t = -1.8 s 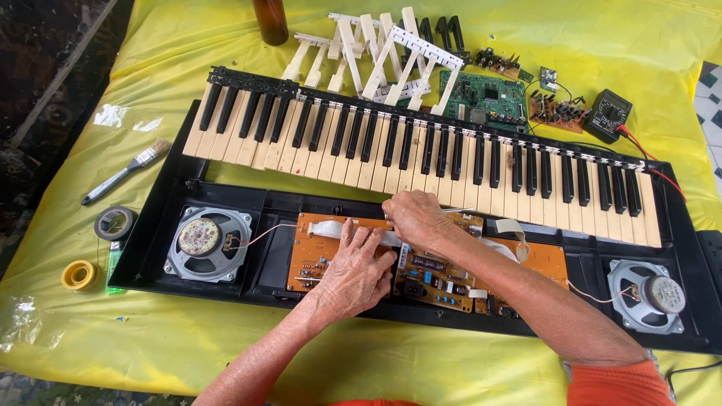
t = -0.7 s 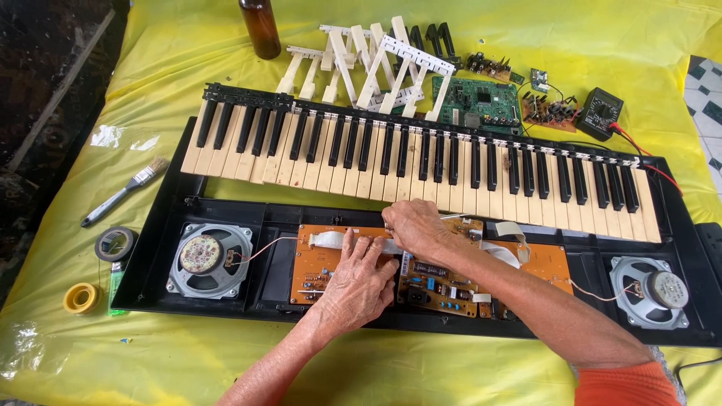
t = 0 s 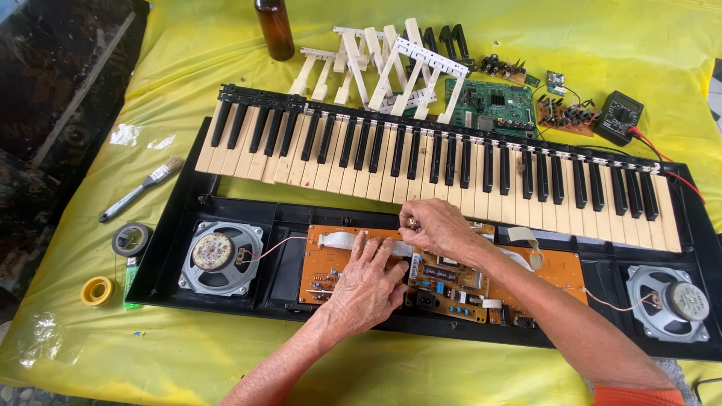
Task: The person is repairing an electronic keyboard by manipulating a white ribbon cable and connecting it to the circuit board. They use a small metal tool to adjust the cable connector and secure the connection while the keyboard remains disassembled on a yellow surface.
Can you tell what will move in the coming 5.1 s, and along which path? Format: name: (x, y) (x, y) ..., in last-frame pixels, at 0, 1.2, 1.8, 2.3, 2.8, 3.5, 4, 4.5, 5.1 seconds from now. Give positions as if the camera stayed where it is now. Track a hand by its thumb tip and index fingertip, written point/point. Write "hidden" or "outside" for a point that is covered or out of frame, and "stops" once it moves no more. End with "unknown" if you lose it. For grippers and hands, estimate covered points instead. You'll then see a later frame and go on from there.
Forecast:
small metal screwdriver: (414, 223) (354, 211) (354, 214) (399, 218) (391, 219) (347, 222) (420, 271) (457, 280) (466, 248)
white ribbon cable: (368, 244) (349, 244) (346, 244) (346, 244) (342, 245) (348, 247) (367, 246) (377, 246) (393, 243)
left hand: (401, 285)/(402, 265) (361, 297)/(364, 259) (361, 295)/(364, 257) (363, 297)/(367, 258) (361, 295)/(367, 256) (362, 285)/(363, 265) (358, 249)/(356, 253) (395, 270)/(400, 245) (419, 225)/(403, 235)
right hand: (407, 227)/(409, 230) (346, 217)/(347, 216) (347, 217)/(346, 218) (348, 219)/(349, 219) (344, 221)/(350, 219) (349, 220)/(351, 215) (411, 271)/(401, 267) (443, 286)/(447, 278) (451, 248)/(451, 250)

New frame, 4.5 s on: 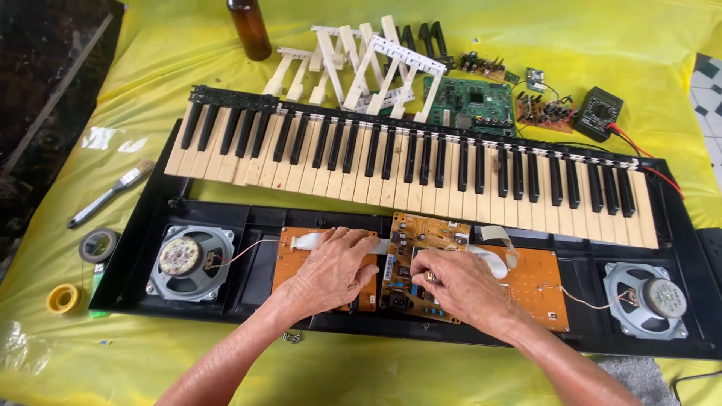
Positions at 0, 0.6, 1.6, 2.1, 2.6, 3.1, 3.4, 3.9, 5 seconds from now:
small metal screwdriver: (431, 276) (438, 244) (405, 215) (401, 212) (398, 214) (408, 233) (406, 216) (453, 212) (455, 205)
white ribbon cable: (347, 244) (363, 240) (360, 237) (367, 238) stops
left hand: (368, 267)/(373, 242) (387, 222)/(379, 232) (373, 242)/(373, 227) (372, 209)/(383, 207) (373, 200)/(381, 204) (380, 230)/(371, 230) (370, 236)/(373, 226) stops
right hand: (417, 282)/(420, 275) (423, 245)/(423, 247) (395, 223)/(398, 222) (391, 211)/(391, 214) (377, 212)/(383, 205) (398, 239)/(394, 219) (405, 236)/(393, 228) (405, 217)/(399, 217) (394, 221)/(405, 186)

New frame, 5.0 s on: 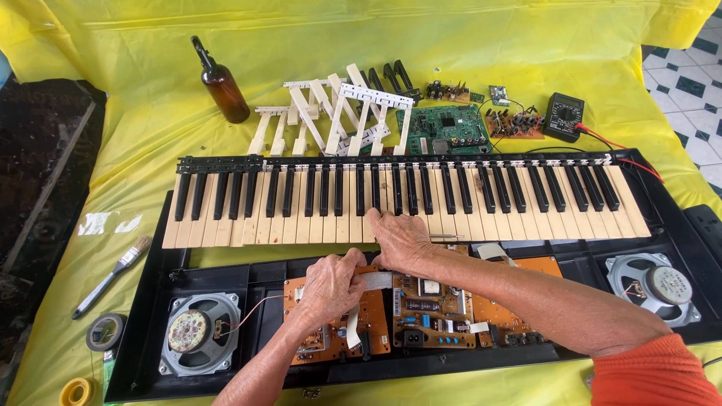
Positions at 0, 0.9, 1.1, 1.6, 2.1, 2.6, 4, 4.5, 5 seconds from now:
small metal screwdriver: (432, 236) (432, 236) (434, 234) (432, 235) (433, 244) (433, 248) (449, 267) (394, 258) (372, 245)
left hand: (353, 283)/(358, 267) (352, 283)/(359, 268) (352, 283)/(359, 268) (353, 284)/(357, 270) (350, 284)/(356, 270) (350, 285)/(356, 271) (350, 287)/(357, 280) (324, 239)/(349, 233) (338, 232)/(362, 231)
right hand: (377, 262)/(380, 226) (378, 264)/(380, 229) (377, 263)/(378, 229) (380, 263)/(379, 230) (382, 263)/(379, 227) (381, 267)/(380, 232) (388, 302)/(384, 275) (344, 265)/(340, 259) (365, 244)/(363, 246)

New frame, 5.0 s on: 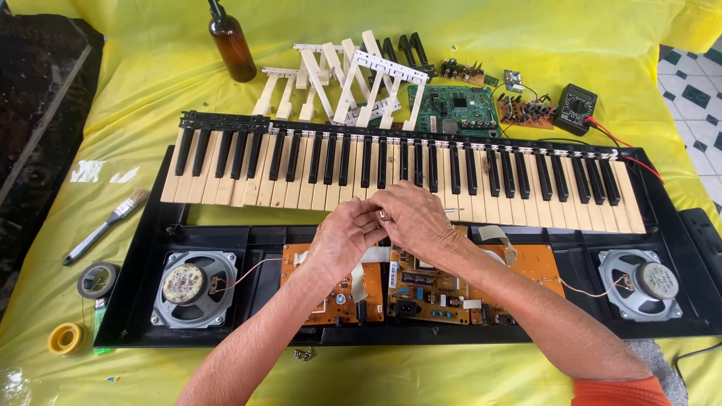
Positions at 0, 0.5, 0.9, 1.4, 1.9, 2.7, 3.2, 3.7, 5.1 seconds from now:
small metal screwdriver: (387, 214) (393, 222) (415, 197) (411, 211) (434, 199) (424, 231) (422, 228) (435, 219) (440, 230)
left hand: (354, 198)/(378, 200) (361, 200)/(378, 200) (380, 213)/(382, 216) (383, 214)/(386, 219) (387, 207)/(390, 213) (368, 249)/(369, 241) (366, 262)/(370, 254) stops
right hand: (380, 212)/(378, 214) (382, 224)/(382, 223) (388, 208)/(388, 209) (392, 217)/(396, 221) (395, 209)/(396, 202) (392, 236)/(393, 240) (387, 236)/(393, 241) (385, 241)/(391, 240) (391, 248)/(393, 250)

